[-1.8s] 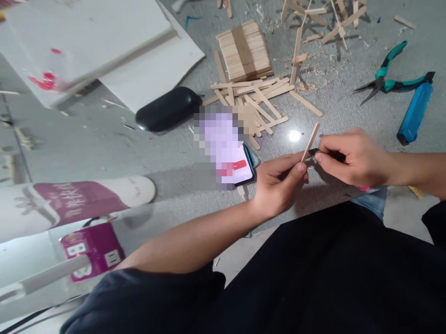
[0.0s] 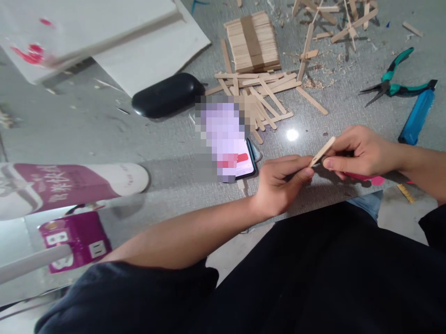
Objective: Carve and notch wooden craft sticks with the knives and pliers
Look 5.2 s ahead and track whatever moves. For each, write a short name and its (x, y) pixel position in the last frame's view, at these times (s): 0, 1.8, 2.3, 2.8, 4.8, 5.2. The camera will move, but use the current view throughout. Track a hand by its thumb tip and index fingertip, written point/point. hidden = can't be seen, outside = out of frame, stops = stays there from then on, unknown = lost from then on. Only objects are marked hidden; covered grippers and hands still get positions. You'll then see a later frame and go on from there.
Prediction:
notched wooden craft stick: (319, 155) (318, 151) (312, 146) (312, 146) (327, 163) (333, 171)
pink folding knife: (346, 173) (337, 166) (340, 161) (344, 173) hidden hidden
left hand: (318, 168)/(326, 166) (315, 166)/(325, 163) (311, 156)/(313, 154) (309, 153)/(311, 157) (314, 179)/(319, 171) (315, 186)/(317, 183)
right hand: (320, 164)/(324, 174) (324, 163)/(332, 167) (319, 157)/(340, 169) (310, 158)/(332, 170) unknown

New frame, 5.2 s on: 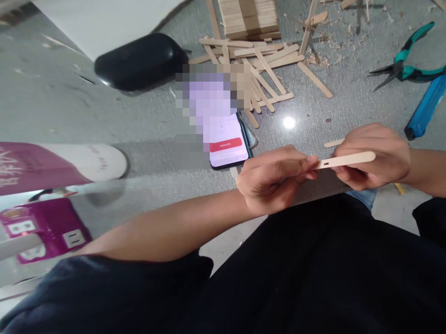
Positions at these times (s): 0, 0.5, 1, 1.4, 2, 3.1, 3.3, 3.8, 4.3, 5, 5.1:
notched wooden craft stick: (338, 161) (335, 156) (333, 155) (333, 154) (334, 166) (331, 159) (330, 166) (328, 173) (309, 134) (314, 134) (313, 133)
pink folding knife: hidden hidden hidden hidden hidden hidden hidden hidden (351, 152) (341, 150) (341, 150)
left hand: (318, 176)/(320, 174) (316, 172)/(317, 163) (312, 172)/(325, 158) (315, 172)/(324, 157) (324, 175)/(307, 188) (318, 172)/(297, 190) (317, 173)/(292, 191) (315, 179)/(286, 193) (300, 150)/(297, 177) (309, 146)/(316, 161) (308, 146)/(315, 162)
right hand: (329, 169)/(328, 174) (328, 165)/(324, 172) (326, 167)/(324, 169) (328, 169)/(329, 170) (335, 171)/(328, 172) (333, 172)/(329, 167) (330, 174)/(326, 172) (336, 178)/(331, 186) (325, 156)/(335, 162) (318, 146)/(327, 159) (317, 146)/(329, 160)

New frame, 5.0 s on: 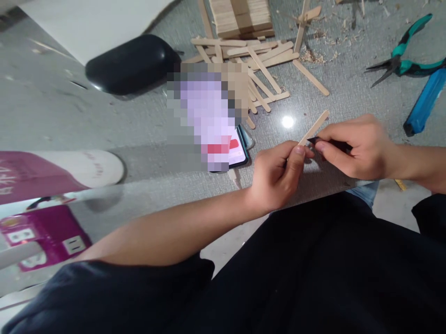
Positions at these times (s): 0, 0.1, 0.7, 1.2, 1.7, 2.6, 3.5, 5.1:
pink folding knife: (339, 148) (339, 148) (340, 167) (344, 146) (343, 142) (342, 147) stops
left hand: (306, 145)/(314, 160) (306, 146)/(314, 161) (309, 151)/(315, 168) (310, 149)/(318, 164) (310, 147)/(318, 158) (315, 148)/(316, 156) (316, 148)/(312, 164) (308, 134)/(303, 160)
right hand: (316, 146)/(325, 158) (315, 146)/(328, 159) (310, 153)/(329, 164) (317, 145)/(340, 157) (317, 142)/(340, 153) (320, 146)/(324, 158) (321, 146)/(333, 157) (324, 143)/(329, 155)

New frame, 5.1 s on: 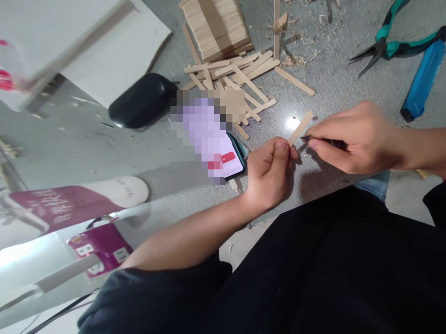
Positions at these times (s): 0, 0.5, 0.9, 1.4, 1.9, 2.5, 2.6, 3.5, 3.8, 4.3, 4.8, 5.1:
notched wooden craft stick: (298, 132) (297, 142) (299, 130) (301, 132) (305, 133) (301, 132) (301, 132) (298, 131) (301, 130) (291, 121) (289, 126) (284, 126)
pink folding knife: (334, 144) (338, 138) (332, 141) (332, 143) (338, 153) (344, 163) (345, 163) (337, 168) (335, 171) (338, 155) (336, 111) (325, 115)
left hand: (291, 137)/(296, 162) (300, 149)/(302, 158) (294, 143)/(305, 159) (298, 143)/(308, 156) (303, 146)/(304, 162) (303, 143)/(304, 162) (302, 143)/(304, 161) (306, 143)/(299, 162) (303, 143)/(298, 163) (290, 134)/(297, 150) (290, 141)/(293, 166) (284, 138)/(290, 166)
right hand: (311, 143)/(321, 154) (306, 125)/(322, 146) (309, 143)/(319, 155) (309, 142)/(325, 153) (311, 144)/(337, 153) (307, 142)/(316, 158) (306, 142)/(315, 158) (299, 145)/(316, 161) (298, 148)/(314, 163) (296, 134)/(324, 153) (314, 119)/(303, 117) (300, 134)/(308, 120)

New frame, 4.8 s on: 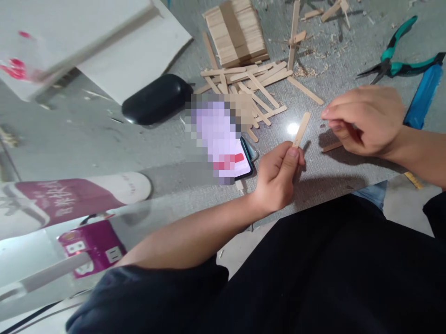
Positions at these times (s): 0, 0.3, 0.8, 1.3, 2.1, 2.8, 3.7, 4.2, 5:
notched wooden craft stick: (300, 133) (296, 132) (297, 130) (307, 137) (313, 143) (316, 143) (316, 144) (322, 151) (318, 148)
pink folding knife: (345, 121) (333, 124) (328, 119) (329, 127) hidden hidden hidden (337, 123) hidden
left hand: (302, 146)/(300, 170) (297, 143)/(298, 170) (297, 141)/(298, 170) (303, 149)/(304, 173) (323, 155)/(319, 171) (322, 161)/(315, 175) (315, 162)/(317, 176) (320, 164)/(317, 179) (319, 164)/(316, 177)
right hand: (324, 127)/(313, 125) (308, 140)/(316, 127) (314, 129)/(316, 130) (316, 137)/(319, 142) (318, 139)/(321, 142) (317, 141)/(321, 146) (319, 140)/(323, 143) (324, 141)/(324, 146) (319, 146)/(321, 150)

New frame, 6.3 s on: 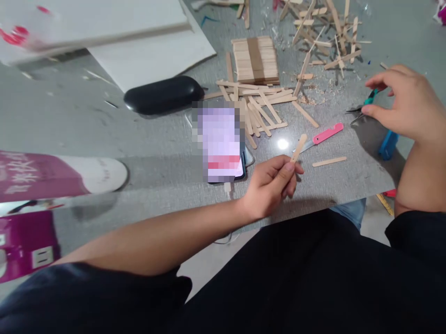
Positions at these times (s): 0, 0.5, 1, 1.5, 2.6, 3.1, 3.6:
notched wooden craft stick: (298, 151) (298, 156) (290, 154) (285, 155) (283, 160) (281, 159) (292, 148)
green and black needle-nose pliers: (371, 101) (370, 108) (354, 104) (321, 146) (313, 152) (313, 155) (326, 145)
left hand: (298, 163)/(302, 176) (302, 167)/(305, 175) (303, 173)/(280, 123) (301, 166)/(273, 120) (301, 169)/(280, 139) (297, 166)/(278, 139) (283, 144)/(277, 148)
right hand: (358, 114)/(359, 91) (367, 117)/(359, 98) (352, 111)/(338, 96) (315, 163)/(312, 140) (310, 167)/(308, 147) (311, 169)/(310, 153) (319, 159)/(319, 145)

